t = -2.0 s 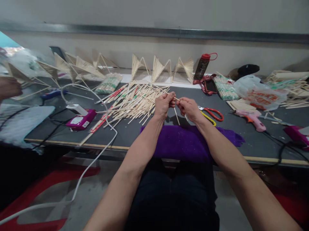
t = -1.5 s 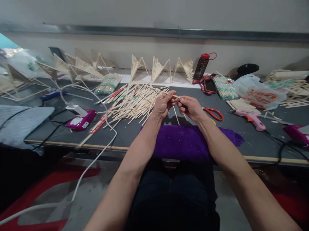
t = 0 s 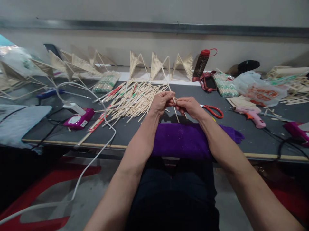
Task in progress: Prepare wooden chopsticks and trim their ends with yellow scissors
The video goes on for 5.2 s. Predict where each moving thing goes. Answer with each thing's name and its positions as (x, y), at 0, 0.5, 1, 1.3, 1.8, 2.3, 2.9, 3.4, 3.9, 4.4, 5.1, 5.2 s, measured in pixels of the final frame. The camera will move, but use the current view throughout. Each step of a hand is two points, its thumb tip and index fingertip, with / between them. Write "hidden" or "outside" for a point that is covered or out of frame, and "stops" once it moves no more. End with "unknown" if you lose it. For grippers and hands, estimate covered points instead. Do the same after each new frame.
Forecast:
pair of wooden chopsticks: (172, 96) (172, 91) (171, 90) (169, 87) (171, 89) (170, 89) (172, 91) (171, 90) (171, 91) (171, 91) (166, 88) (167, 88)
left hand: (177, 93)/(174, 97) (177, 94)/(175, 97) (177, 91)/(175, 95) (174, 90)/(175, 91) (177, 92)/(177, 93) (175, 91)/(175, 93) (177, 93)/(177, 95) (178, 95)/(176, 96) (178, 97)/(177, 99) (178, 94)/(178, 96) (171, 89)/(174, 87) (172, 90)/(175, 88)
right hand: (177, 104)/(176, 107) (177, 104)/(177, 108) (178, 103)/(177, 105) (178, 101)/(177, 104) (178, 101)/(178, 105) (183, 103)/(180, 100) (177, 102)/(177, 105) (176, 103)/(176, 107) (177, 105)/(180, 110) (177, 102)/(177, 105) (188, 96)/(186, 96) (185, 98)/(182, 98)

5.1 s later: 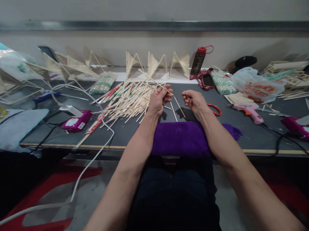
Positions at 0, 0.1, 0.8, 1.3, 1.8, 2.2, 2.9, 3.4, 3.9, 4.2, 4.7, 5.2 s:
pair of wooden chopsticks: (162, 87) (163, 87) (167, 90) (172, 90) (180, 96) (178, 102) (176, 104) (176, 99) (177, 102) (177, 105) (178, 104) (175, 108)
left hand: (167, 88)/(170, 86) (168, 89)/(171, 87) (173, 92)/(174, 93) (175, 98)/(177, 99) (177, 104)/(177, 104) (180, 105)/(179, 107) (180, 101)/(182, 105) (178, 98)/(181, 101) (179, 102)/(179, 106) (180, 105)/(178, 111) (181, 102)/(183, 106) (180, 104)/(181, 108)
right hand: (184, 95)/(182, 95) (182, 97)/(179, 96) (175, 97)/(176, 101) (184, 90)/(186, 93) (196, 81)/(194, 82) (188, 89)/(184, 89) (187, 92)/(186, 93) (184, 94)/(182, 92) (187, 90)/(186, 90) (187, 94)/(185, 94) (186, 90)/(185, 91) (183, 94)/(181, 94)

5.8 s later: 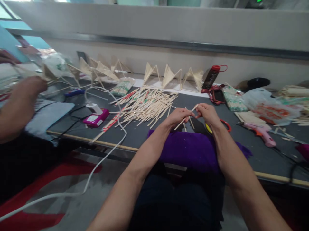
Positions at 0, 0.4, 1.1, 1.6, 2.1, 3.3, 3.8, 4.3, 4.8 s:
pair of wooden chopsticks: (186, 117) (186, 116) (188, 118) (184, 114) (182, 113) (184, 113) (190, 110) (179, 100) (165, 103)
left hand: (193, 113)/(195, 117) (192, 110)/(194, 115) (193, 114)/(196, 117) (191, 108)/(194, 111) (188, 108)/(190, 110) (192, 108)/(192, 110) (195, 108)/(193, 110) (182, 96)/(182, 97) (166, 92)/(166, 98)
right hand: (197, 107)/(195, 109) (198, 105)/(197, 104) (200, 107)/(196, 108) (205, 104)/(204, 104) (203, 106)/(201, 104) outside unknown

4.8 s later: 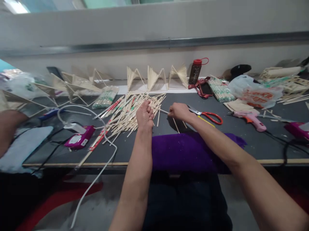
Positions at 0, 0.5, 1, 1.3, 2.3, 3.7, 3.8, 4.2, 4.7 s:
pair of wooden chopsticks: (152, 108) (154, 109) (156, 105) (161, 109) (163, 109) (158, 108) (157, 108) (159, 105) (162, 106)
left hand: (149, 98)/(151, 104) (155, 102)/(155, 105) (162, 104)/(159, 109) (165, 106)/(162, 110) (166, 106)/(165, 109) (157, 102)/(158, 105) (157, 102)/(158, 105) (164, 105)/(163, 110) (168, 108)/(166, 111)
right hand: (171, 113)/(171, 113) (169, 112)/(170, 112) (165, 110)/(165, 112) (166, 112)/(167, 115) (167, 112)/(168, 117) (172, 118)/(171, 117) (172, 119)/(169, 118) (167, 117)/(167, 119) (169, 114)/(169, 119)

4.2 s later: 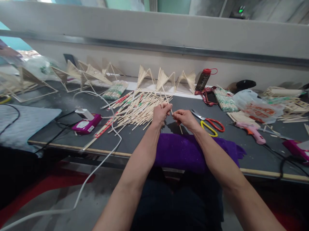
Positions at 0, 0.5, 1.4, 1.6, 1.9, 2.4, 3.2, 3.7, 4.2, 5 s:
left hand: (173, 105)/(171, 109) (176, 108)/(173, 110) (178, 108)/(174, 111) (178, 108)/(175, 111) (178, 108)/(175, 110) (179, 106)/(177, 109) (175, 106)/(174, 110) (177, 107)/(174, 111) (179, 108)/(175, 111) (176, 104)/(173, 107)
right hand: (174, 116)/(174, 118) (176, 114)/(175, 119) (174, 116)/(175, 120) (175, 116)/(175, 119) (175, 116)/(174, 118) (176, 116)/(175, 116) (176, 114)/(175, 114) (175, 116)/(175, 117) (176, 117)/(176, 118) (181, 111)/(180, 111)

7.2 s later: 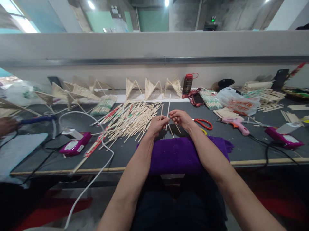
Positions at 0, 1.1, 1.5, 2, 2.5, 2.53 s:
pair of wooden chopsticks: (168, 113) (170, 117) (173, 119) (168, 124) stops
left hand: (171, 119)/(168, 121) (171, 122)/(168, 124) (174, 126)/(171, 127) stops
right hand: (173, 116)/(170, 114) (184, 104)/(185, 107) (184, 103)/(184, 104) (175, 109)/(174, 110) (176, 113)/(175, 113) (176, 113)/(175, 113)

